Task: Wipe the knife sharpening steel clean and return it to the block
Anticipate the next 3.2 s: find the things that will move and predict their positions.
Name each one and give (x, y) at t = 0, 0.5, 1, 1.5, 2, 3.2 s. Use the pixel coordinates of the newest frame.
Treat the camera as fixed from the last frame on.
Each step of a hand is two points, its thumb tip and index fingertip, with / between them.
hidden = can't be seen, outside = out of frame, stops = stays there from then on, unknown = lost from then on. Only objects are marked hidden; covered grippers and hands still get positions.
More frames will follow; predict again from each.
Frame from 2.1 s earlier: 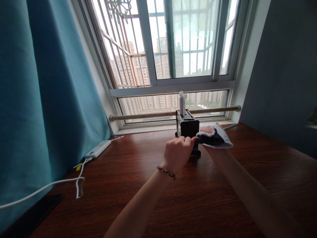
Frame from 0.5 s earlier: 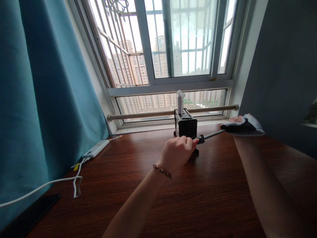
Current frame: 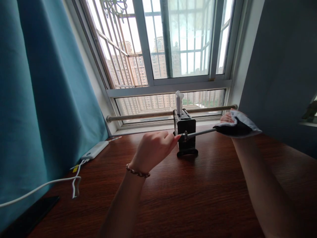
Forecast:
black-handled sharpening steel: (189, 136) (183, 136) (167, 144) (177, 150) (173, 146) (176, 157)
black and white cloth: (239, 126) (239, 127) (217, 137) (192, 149) (197, 165) (190, 135)
left hand: (178, 138)/(167, 144) (171, 136)/(160, 145) (158, 133)/(147, 142) (170, 139)/(157, 145) (164, 136)/(157, 139) (184, 135)/(180, 133)
right hand: (232, 108)/(235, 118) (227, 109)/(232, 116) (203, 118)/(213, 127) (185, 130)/(193, 140) (173, 157)/(184, 155) (199, 114)/(193, 121)

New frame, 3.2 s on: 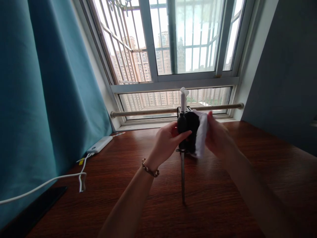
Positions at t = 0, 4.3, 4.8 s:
black-handled sharpening steel: (182, 154) (188, 98) (187, 104)
black and white cloth: (196, 132) (185, 99) (192, 93)
right hand: (207, 111)/(200, 118) (184, 95)/(184, 95) (193, 85)/(194, 92)

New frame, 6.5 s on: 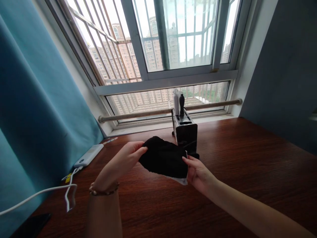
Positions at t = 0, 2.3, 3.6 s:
black and white cloth: (165, 159) (270, 209) (226, 154)
black and steel knife block: (185, 134) (196, 132) (247, 130)
left hand: (152, 148)/(151, 156) (222, 158)/(194, 141) (213, 209)/(213, 176)
right hand: (181, 158)/(180, 154) (213, 143)/(213, 136) (208, 155)/(209, 148)

